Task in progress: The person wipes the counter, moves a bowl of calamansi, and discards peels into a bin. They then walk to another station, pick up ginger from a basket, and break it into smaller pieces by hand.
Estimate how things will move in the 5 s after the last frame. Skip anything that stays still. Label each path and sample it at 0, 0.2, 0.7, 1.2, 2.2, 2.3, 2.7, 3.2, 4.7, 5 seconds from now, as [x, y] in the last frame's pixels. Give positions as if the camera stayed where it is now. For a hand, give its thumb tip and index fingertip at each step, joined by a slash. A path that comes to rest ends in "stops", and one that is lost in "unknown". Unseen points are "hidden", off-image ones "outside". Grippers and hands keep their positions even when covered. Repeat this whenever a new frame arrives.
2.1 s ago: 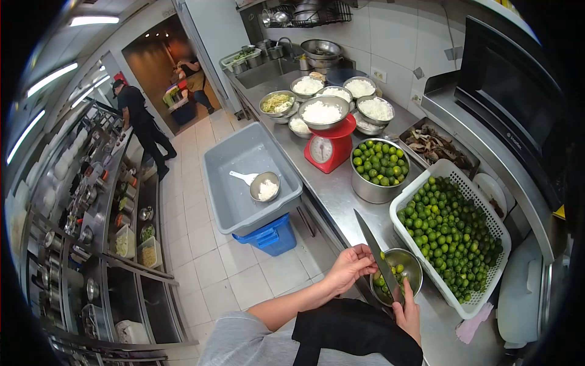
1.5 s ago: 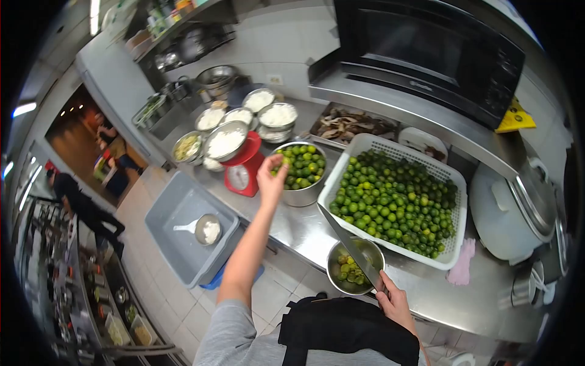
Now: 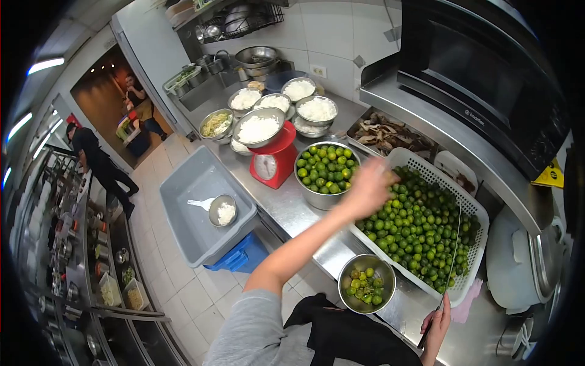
large kitchen knife with black handle: [451, 270] [447, 268] [436, 252] [435, 225] [444, 215] [443, 216] [453, 228] stops
small steel bowl for calamansi peels: [367, 284] [367, 284] [367, 284] [367, 284] [368, 277] [362, 279] [243, 294] [205, 294] [448, 330] [446, 330]
steel pot of calamansi: [326, 172] [326, 172] [320, 187] [321, 186] [321, 186] [321, 186] [321, 186] [321, 186] [288, 237] [248, 305]
left hand: [385, 191]/[391, 179] [301, 179]/[288, 163] [298, 199]/[280, 176] [315, 202]/[299, 175] [349, 291]/[345, 270] [344, 296]/[341, 271] [230, 318]/[219, 294] [197, 322]/[198, 302] [269, 267]/[279, 257] [229, 322]/[235, 309]
right hand: [440, 305]/[446, 291] [436, 298]/[441, 283] [430, 292]/[447, 272] [434, 276]/[453, 252] [460, 256]/[475, 227] [457, 258]/[475, 237] [299, 326]/[299, 305] [219, 329]/[233, 303] [431, 360]/[454, 350] [297, 350]/[301, 338]

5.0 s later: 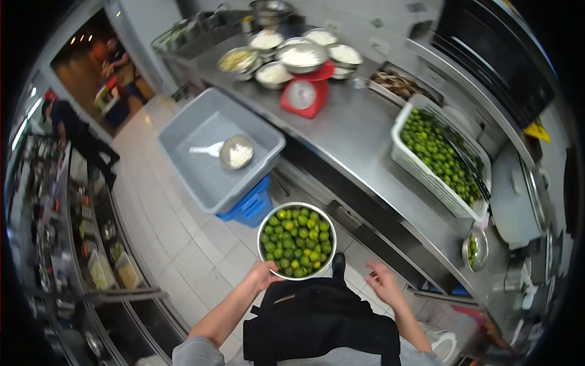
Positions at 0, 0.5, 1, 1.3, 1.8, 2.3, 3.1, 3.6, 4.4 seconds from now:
large kitchen knife with black handle: [467, 161] [467, 161] [467, 161] [467, 161] [463, 155] [508, 218] [500, 260] [501, 264] [502, 273]
steel pot of calamansi: [296, 241] [284, 251] [338, 197] hidden hidden hidden hidden hidden hidden
white plastic basket of calamansi: [441, 157] [441, 157] [441, 157] [441, 157] [441, 157] [441, 157] [441, 157] [440, 157] [375, 189]
left hand: [276, 266]/[277, 250] [275, 275]/[265, 260] [327, 211]/[315, 197] [372, 195]/[376, 196] [373, 214]/[373, 216] [354, 230]/[358, 226] [464, 233]/[470, 224] [402, 116]/[393, 110] [294, 196]/[291, 196]

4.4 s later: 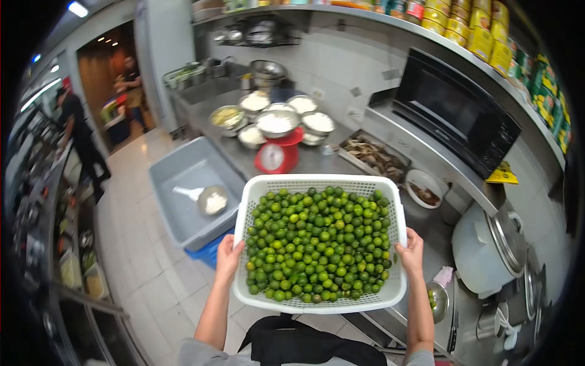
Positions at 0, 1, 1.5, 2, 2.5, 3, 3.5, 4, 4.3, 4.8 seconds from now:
white plastic basket of calamansi: [319, 243] [234, 316] [275, 250] [287, 232] [283, 230] [282, 225] [280, 221] [277, 214] [276, 210] [277, 216]
left hand: [244, 240]/[241, 239] [200, 350]/[196, 348] [268, 273]/[264, 273] [273, 225]/[268, 225] [265, 210]/[266, 213] [273, 232]/[269, 232] [262, 224]/[262, 224] [269, 211]/[264, 213] [274, 222]/[259, 215] [273, 228]/[256, 219]
right hand: [397, 243]/[400, 228] [268, 281]/[270, 273] [296, 233]/[305, 229] [315, 234]/[313, 235] [314, 225]/[312, 224] [301, 224]/[305, 224] [289, 221]/[294, 219] [277, 216]/[279, 216] [278, 233]/[286, 232] [283, 242]/[289, 240]

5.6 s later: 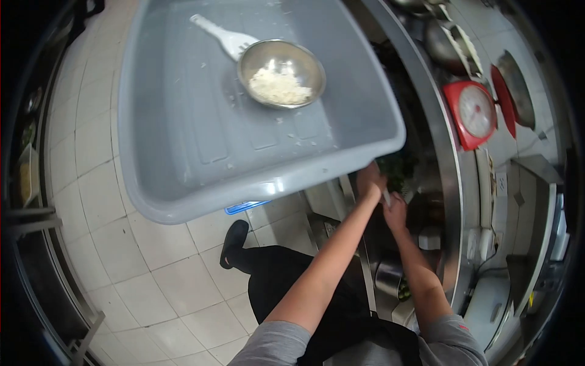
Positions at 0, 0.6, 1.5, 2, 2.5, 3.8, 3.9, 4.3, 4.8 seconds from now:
small steel bowl for calamansi peels: [452, 350] [452, 350] [452, 350] [452, 350] [451, 360] [415, 324] [419, 322] [422, 312] [428, 306]
white plastic basket of calamansi: [397, 169] [382, 179] [382, 179] [382, 179] hidden hidden hidden hidden hidden
pink cloth: [456, 327] [456, 327] [456, 327] [456, 327] [452, 329] [447, 337] [451, 321] [461, 311] [466, 272]
left hand: [383, 173]/[366, 149] [333, 227]/[318, 210] [254, 308]/[242, 286] [457, 355]/[457, 345] [454, 356]/[461, 342] [408, 330]/[412, 306] [412, 328]/[417, 304] [416, 322]/[418, 295] [424, 314]/[425, 287]
right hand: [384, 198]/[387, 197] [377, 279]/[372, 278] [407, 267]/[396, 263] outside [462, 326]/[465, 323] [449, 340]/[451, 334] [456, 321]/[460, 311] [466, 303]/[473, 298] [472, 272]/[477, 257]

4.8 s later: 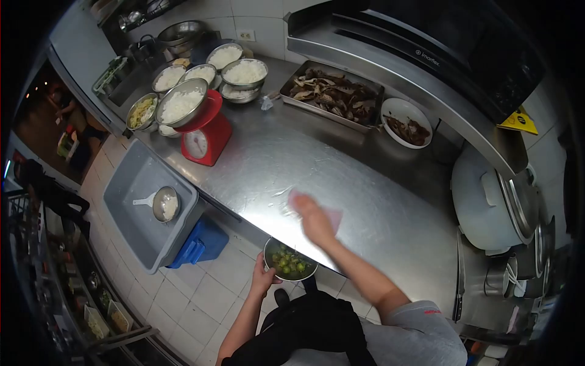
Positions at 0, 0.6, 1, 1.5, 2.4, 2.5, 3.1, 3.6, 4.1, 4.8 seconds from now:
small steel bowl for calamansi peels: [291, 259] [262, 249] [246, 234] [241, 237] [281, 268] [285, 267] [261, 258] [257, 245] [188, 305] [124, 312]
pink cloth: [314, 210] [391, 169] [256, 186] [305, 142] [436, 295] [430, 281] [348, 199] [237, 205] [271, 174] hidden
left hand: [273, 269]/[266, 249] [248, 265]/[237, 247] [237, 251]/[223, 237] [232, 254]/[218, 242] [264, 278]/[258, 261] [268, 278]/[262, 260] [247, 273]/[237, 255] [248, 261]/[234, 247] [185, 321]/[172, 312] [127, 324]/[123, 323]
right hand: [309, 210]/[299, 196] [383, 158]/[388, 145] [258, 189]/[250, 177] [293, 133]/[293, 123] [436, 281]/[447, 270] [430, 268]/[441, 258] [351, 184]/[349, 178] [249, 205]/[234, 198] [270, 180]/[261, 166] [211, 176]/[225, 164]

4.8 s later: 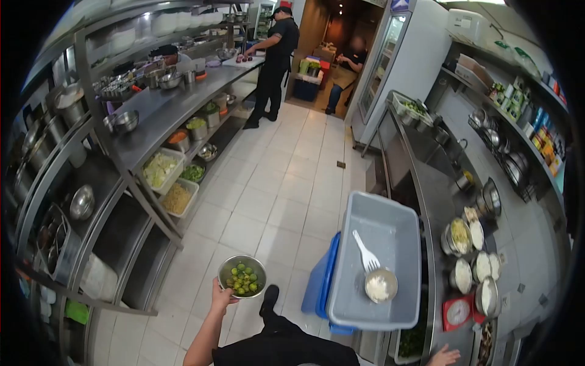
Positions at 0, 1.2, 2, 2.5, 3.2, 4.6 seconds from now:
small steel bowl for calamansi peels: [242, 277] [333, 118] [331, 86] [328, 70] [305, 64] [256, 68]
left hand: [231, 290]/[222, 275] [315, 105]/[314, 106] [285, 122]/[280, 124] [322, 67]/[325, 71] [303, 62]/[304, 64] [259, 68]/[257, 70]
right hand: [446, 342]/[456, 348] [335, 121]/[336, 122] [334, 87]/[332, 89] [332, 70]/[330, 72] [349, 51]/[352, 48] [286, 55]/[283, 56]

